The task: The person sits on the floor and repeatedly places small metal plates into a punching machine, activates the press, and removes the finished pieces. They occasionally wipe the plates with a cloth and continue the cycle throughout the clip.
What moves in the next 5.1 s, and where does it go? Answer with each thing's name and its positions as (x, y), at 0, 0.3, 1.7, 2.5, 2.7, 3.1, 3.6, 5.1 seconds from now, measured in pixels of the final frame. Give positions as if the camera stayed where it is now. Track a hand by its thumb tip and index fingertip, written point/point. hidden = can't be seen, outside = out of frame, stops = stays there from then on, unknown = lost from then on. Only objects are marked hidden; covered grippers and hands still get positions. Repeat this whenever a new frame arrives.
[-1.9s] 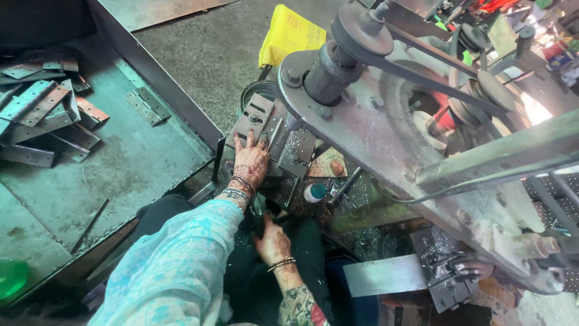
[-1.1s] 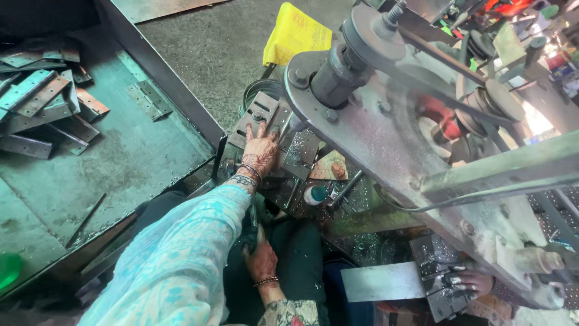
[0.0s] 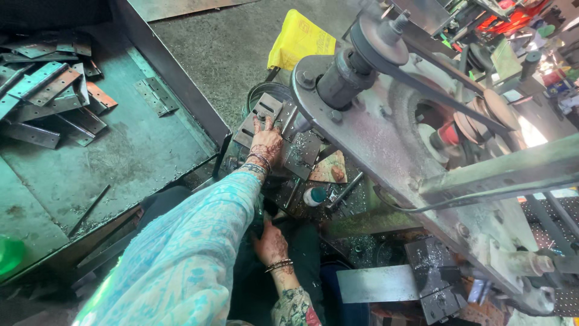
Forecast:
steel hinge with holes: (157, 96) (157, 96) (157, 96) (160, 136) (165, 159) (164, 176) hidden (284, 150)
left hand: (278, 141)/(277, 136) (279, 143)/(280, 134) (174, 124)/(174, 112) (178, 164)/(183, 156) (173, 177)/(172, 163) (161, 162)/(153, 144) (159, 154)/(157, 142) (251, 163)/(262, 153)
right hand: (250, 234)/(264, 213) (250, 237)/(265, 214) (265, 235)/(277, 211) (270, 238)/(281, 213) (269, 237)/(282, 214) (257, 240)/(271, 219) (257, 234)/(271, 213) (249, 228)/(265, 206)

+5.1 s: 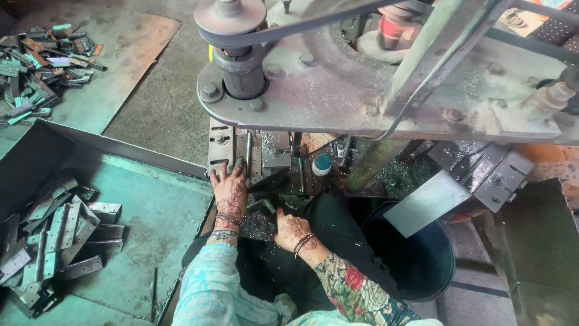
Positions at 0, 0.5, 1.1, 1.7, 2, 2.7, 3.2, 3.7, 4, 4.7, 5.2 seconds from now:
steel hinge with holes: (249, 154) (249, 157) (246, 146) (247, 138) (248, 139) (249, 135) (249, 133) (248, 158) (248, 159) (260, 158) (246, 154)
left hand: (241, 179)/(244, 165) (242, 182)/(243, 165) (246, 165)/(242, 155) (247, 159)/(244, 157) (247, 155)/(246, 153) (249, 152)/(245, 137) (249, 145)/(247, 131) (246, 192)/(244, 180) (241, 185)/(243, 170) (232, 163)/(233, 155) (247, 195)/(243, 171)
right hand: (274, 232)/(276, 205) (279, 244)/(283, 216) (278, 239)/(281, 209) (285, 247)/(288, 219) (276, 233)/(279, 206) (277, 232)/(281, 207) (282, 247)/(287, 219) (278, 233)/(280, 210) (276, 234)/(279, 209) (284, 167)/(290, 156) (258, 187)/(249, 171)

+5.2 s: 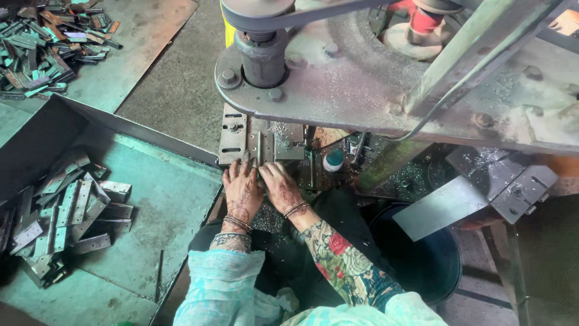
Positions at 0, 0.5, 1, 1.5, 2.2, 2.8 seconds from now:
steel hinge with holes: (260, 149) (265, 144) (263, 133) (266, 131) (263, 129) (268, 125)
left hand: (258, 189)/(255, 165) (255, 171)/(260, 155) (256, 155)/(257, 139) (259, 151)/(263, 137) (257, 131)/(258, 122) (271, 233)/(267, 211)
right hand: (269, 182)/(261, 165) (286, 235)/(291, 204) (286, 229)/(288, 199) (286, 232)/(291, 206) (288, 239)/(295, 211) (291, 217)/(295, 202)

